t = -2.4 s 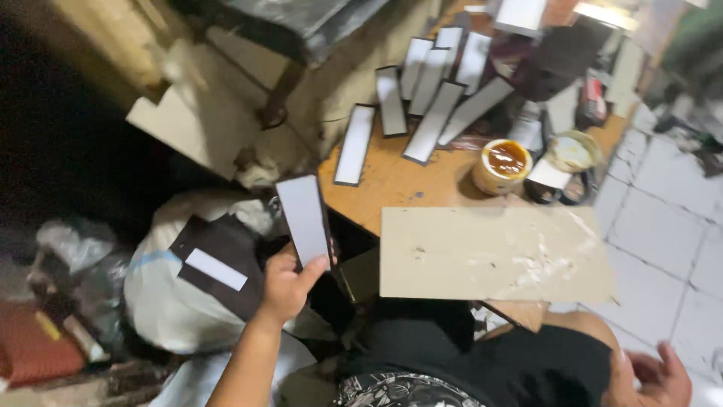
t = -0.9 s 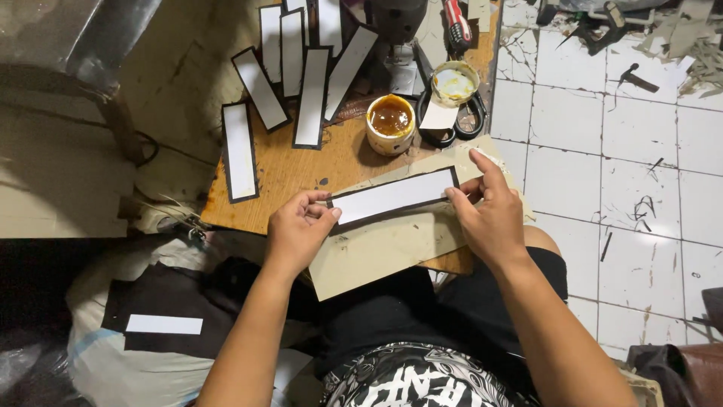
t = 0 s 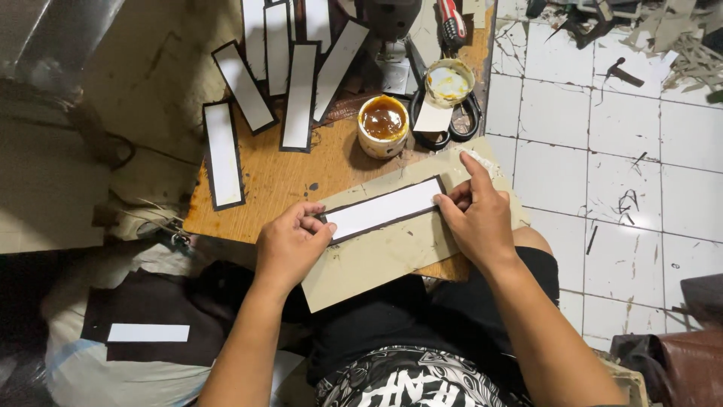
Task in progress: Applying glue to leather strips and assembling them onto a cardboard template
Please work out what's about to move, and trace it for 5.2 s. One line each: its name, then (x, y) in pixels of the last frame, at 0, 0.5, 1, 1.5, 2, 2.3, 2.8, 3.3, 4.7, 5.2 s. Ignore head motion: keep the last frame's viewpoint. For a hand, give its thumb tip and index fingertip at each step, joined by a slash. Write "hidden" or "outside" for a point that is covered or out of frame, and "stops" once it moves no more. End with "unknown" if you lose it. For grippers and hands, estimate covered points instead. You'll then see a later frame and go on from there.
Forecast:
right hand: (439, 201)/(462, 154) (442, 198)/(463, 153) (441, 198)/(456, 159) (391, 264)/(417, 184) (377, 189)/(388, 124) (361, 171)/(375, 130) (392, 185)/(398, 136) (441, 232)/(438, 176) (437, 251)/(438, 198) (413, 270)/(436, 207)

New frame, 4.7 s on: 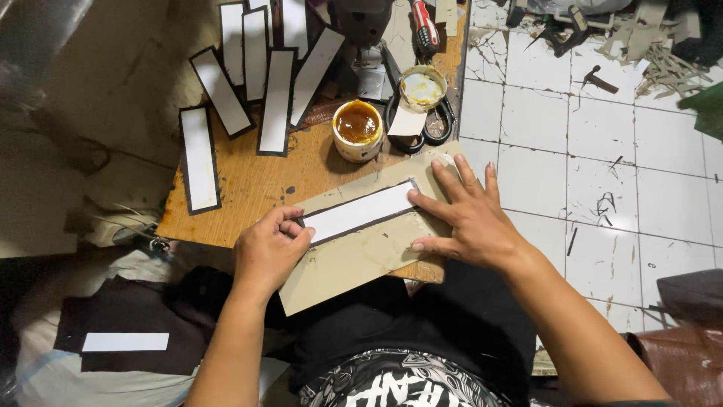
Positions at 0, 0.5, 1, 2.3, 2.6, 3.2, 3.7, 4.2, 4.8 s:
right hand: (411, 252)/(412, 200) (386, 271)/(409, 208) (377, 264)/(408, 210) (340, 175)/(357, 114) (354, 194)/(378, 171) (372, 257)/(398, 206) (354, 264)/(383, 215) (342, 281)/(367, 226) (377, 256)/(409, 208)

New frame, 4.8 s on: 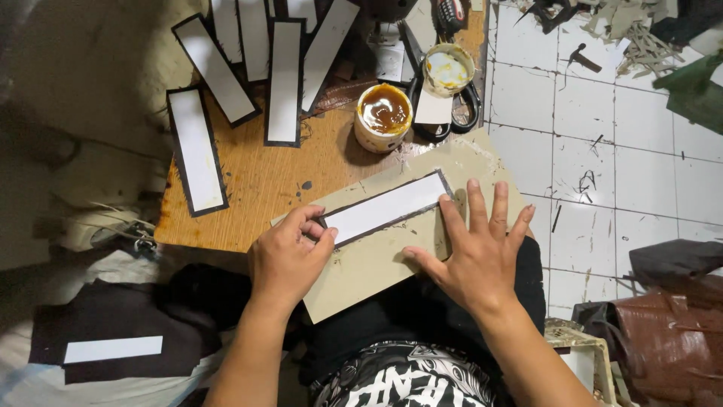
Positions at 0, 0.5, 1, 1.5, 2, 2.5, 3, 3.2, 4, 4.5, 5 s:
left hand: (330, 233)/(321, 210) (330, 233)/(322, 210) (329, 233)/(321, 211) (331, 231)/(322, 210) (324, 229)/(319, 209) (316, 225)/(316, 209) (318, 224)/(318, 209) (318, 225)/(318, 209) (318, 226)/(319, 210) (317, 225)/(319, 210) (311, 226)/(314, 211)
right hand: (405, 252)/(439, 200) (366, 174)/(384, 111) (381, 184)/(391, 126) (407, 241)/(426, 199) (332, 293)/(340, 242) (320, 304)/(329, 243) (358, 284)/(380, 214) (326, 311)/(340, 237) (392, 269)/(415, 208) (403, 271)/(429, 216) (368, 165)/(379, 105)

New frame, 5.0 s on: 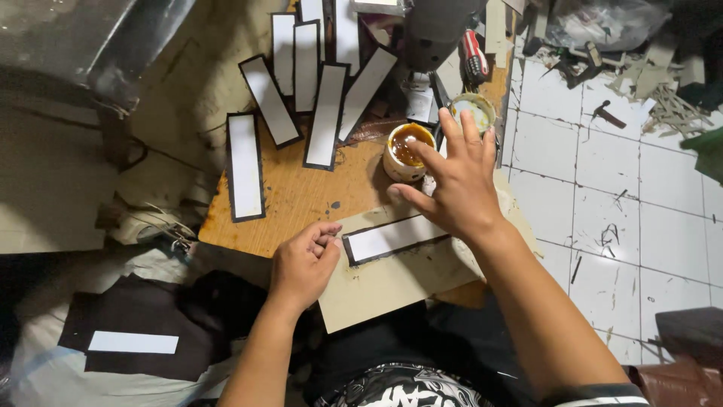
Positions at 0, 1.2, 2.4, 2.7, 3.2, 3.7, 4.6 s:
black leather strip with white backing: (398, 235) (398, 235) (398, 235) (398, 235) (398, 235) (398, 235) (418, 234)
left hand: (334, 243)/(338, 230) (326, 237)/(332, 222) (326, 241)/(332, 224) (327, 241)/(331, 224) (326, 238)/(332, 222) (327, 241)/(333, 225) (397, 234)/(384, 216)
right hand: (392, 193)/(407, 143) (345, 306)/(345, 233) (395, 191)/(411, 144) (400, 195)/(421, 141) (348, 316)/(351, 254) (344, 311)/(354, 249) (438, 288)/(471, 247)

